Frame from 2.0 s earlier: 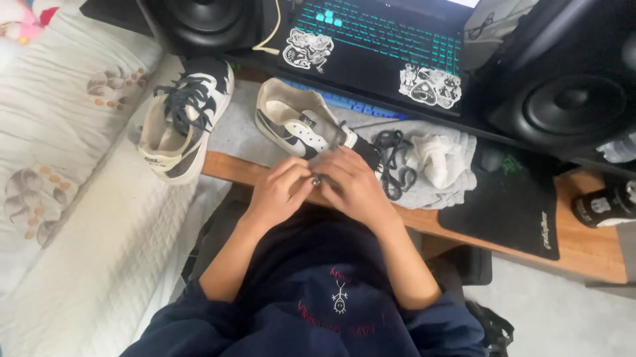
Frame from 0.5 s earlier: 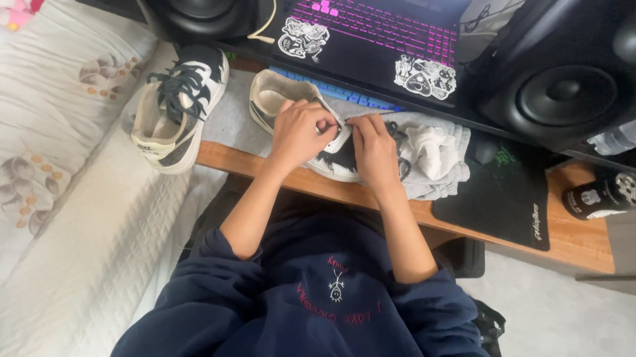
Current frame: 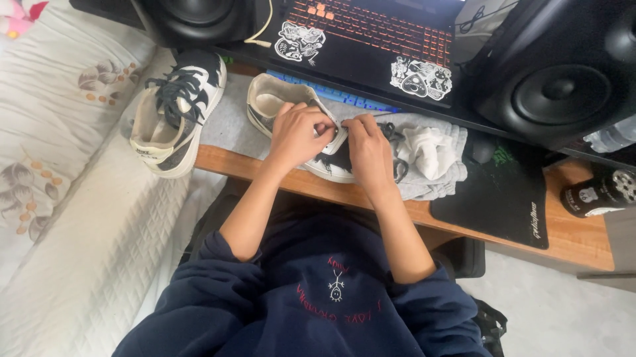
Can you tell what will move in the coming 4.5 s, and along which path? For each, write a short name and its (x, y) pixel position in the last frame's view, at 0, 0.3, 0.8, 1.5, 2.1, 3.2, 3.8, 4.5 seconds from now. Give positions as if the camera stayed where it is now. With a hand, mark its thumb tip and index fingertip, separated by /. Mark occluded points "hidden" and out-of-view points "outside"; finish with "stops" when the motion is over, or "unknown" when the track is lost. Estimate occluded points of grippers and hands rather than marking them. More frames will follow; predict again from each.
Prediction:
left hand: (333, 132)/(331, 131) (333, 133)/(330, 133) (331, 133)/(330, 132) (329, 128)/(329, 127) (299, 110)/(301, 119) (327, 129)/(324, 128) (317, 115)/(315, 116) (312, 113)/(319, 111)
right hand: (352, 128)/(348, 126) (348, 129)/(346, 123) (346, 131)/(344, 125) (349, 132)/(341, 122) (340, 128)/(345, 128) (349, 130)/(349, 125) (414, 154)/(420, 155) (400, 177)/(402, 171)

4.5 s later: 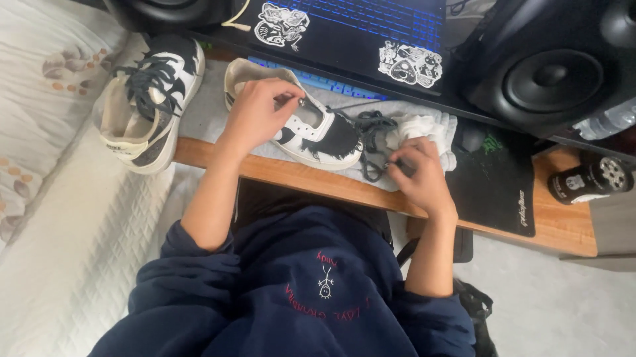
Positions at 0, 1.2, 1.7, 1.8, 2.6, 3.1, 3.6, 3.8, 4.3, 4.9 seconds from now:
black and white unlaced sneaker: (292, 119) (293, 118) (292, 119) (294, 118) (295, 118) (295, 118) (286, 134) stops
dark grey shoelace: (374, 139) (374, 128) (372, 129) (374, 129) (374, 136) (373, 136) (372, 131) (374, 126) stops
left hand: (297, 101)/(304, 98) (311, 135)/(307, 131) (298, 123)/(302, 130) (302, 127)/(303, 129) (304, 131)/(300, 130) (299, 130)/(295, 141) (308, 129)/(291, 140) (306, 129)/(300, 138) (304, 128)/(301, 135) (286, 116)/(280, 122)
right hand: (390, 166)/(392, 160) (334, 148)/(323, 138) (326, 142)/(324, 138) (322, 143)/(322, 139) (317, 145)/(319, 145) (312, 145)/(312, 138) (312, 146)/(320, 124) (311, 147)/(326, 127) (314, 145)/(327, 129) (317, 143)/(329, 126)

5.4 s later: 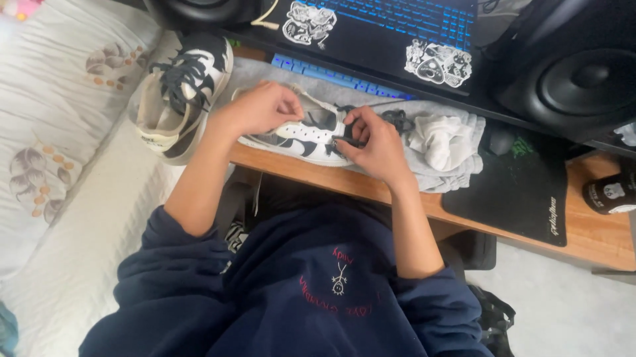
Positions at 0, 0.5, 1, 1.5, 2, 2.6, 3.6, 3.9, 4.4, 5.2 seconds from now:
dark grey shoelace: (393, 122) (394, 123) (392, 122) (395, 124) (394, 134) (395, 128) (396, 127) (395, 124) (399, 127) (393, 149)
left hand: (297, 124)/(298, 124) (303, 123)/(316, 124) (306, 125)/(302, 132) (316, 105)/(321, 114) (326, 112)/(330, 107) (322, 111)/(328, 106) (311, 104)/(316, 99) (304, 103)/(307, 94) (302, 94)/(297, 91) (296, 94)/(294, 98)
right hand: (339, 146)/(348, 125) (337, 139)/(336, 115) (336, 140)/(338, 113) (332, 139)/(335, 110) (333, 125)/(334, 120) (328, 132)/(331, 122) (333, 132)/(342, 104) (331, 160)/(349, 108) (334, 165)/(361, 116) (383, 162)/(394, 148)

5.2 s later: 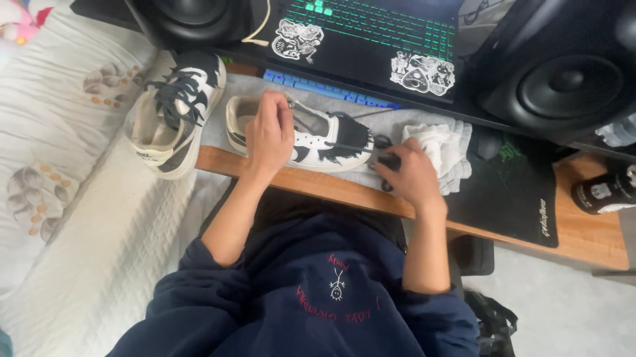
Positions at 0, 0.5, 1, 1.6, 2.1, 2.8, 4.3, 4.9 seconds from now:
dark grey shoelace: (384, 156) (398, 157) (375, 109) (356, 118) (361, 121) (374, 125) (302, 114) (302, 114)
left hand: (286, 105)/(284, 110) (287, 107)/(286, 107) (286, 108)/(284, 104) (282, 105)/(277, 100) (252, 93)/(234, 91) (276, 86)/(253, 80) (317, 117)/(311, 121) (306, 101)/(300, 117)
right hand: (375, 168)/(385, 155) (408, 170)/(400, 155) (386, 121)/(380, 93) (335, 158)/(360, 136) (338, 161)/(372, 137) (301, 141)/(324, 94) (306, 119)/(299, 108) (340, 165)/(373, 133)

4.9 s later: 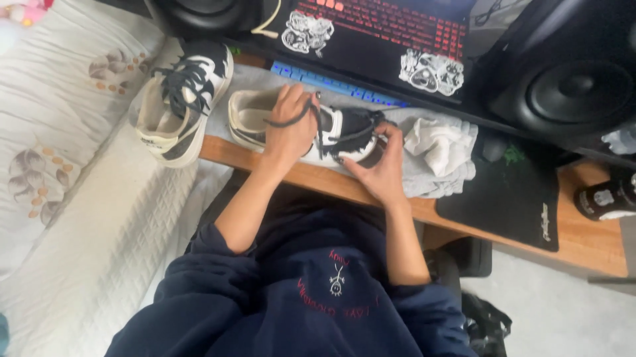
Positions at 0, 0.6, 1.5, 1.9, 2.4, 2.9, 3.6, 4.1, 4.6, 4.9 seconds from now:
dark grey shoelace: (310, 107) (295, 102) (250, 91) (294, 118) (325, 115) (282, 137) (299, 103) (260, 91) (254, 90) (270, 104)
left hand: (315, 94)/(308, 110) (296, 89)/(295, 107) (230, 56)/(260, 76) (306, 96)/(325, 127) (336, 150)/(327, 107) (318, 128)/(312, 126) (305, 93)/(308, 108) (247, 63)/(261, 79) (229, 56)/(241, 77) (259, 65)/(289, 89)
right hand: (345, 161)/(380, 131) (336, 168)/(371, 123) (338, 166)/(375, 131) (320, 153)/(335, 146) (343, 109)/(334, 110) (305, 152)/(288, 105) (343, 164)/(368, 128) (344, 165)/(370, 134) (346, 162)/(366, 135) (347, 118)/(337, 98)

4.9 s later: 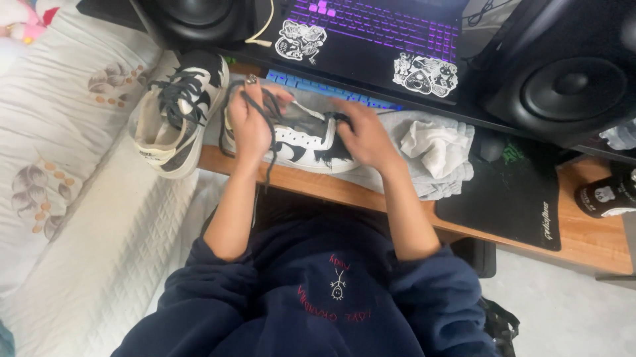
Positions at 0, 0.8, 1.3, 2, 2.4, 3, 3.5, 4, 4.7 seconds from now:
dark grey shoelace: (263, 111) (263, 110) (256, 111) (313, 100) (294, 122) (290, 117) (249, 112) (247, 104) (257, 112)
left hand: (249, 74)/(281, 96) (249, 72)/(264, 96) (250, 67)/(260, 83) (315, 126)/(315, 101) (305, 122)/(306, 114) (298, 95)/(298, 124) (226, 64)/(240, 83) (211, 53)/(229, 78) (246, 48)/(272, 78)
right hand: (341, 122)/(330, 103) (358, 130)/(359, 121) (332, 134)/(330, 121) (327, 92)/(318, 102) (285, 129)/(288, 118) (343, 163)/(350, 131) (341, 173)/(350, 134) (335, 170)/(354, 137) (317, 142)/(327, 106)

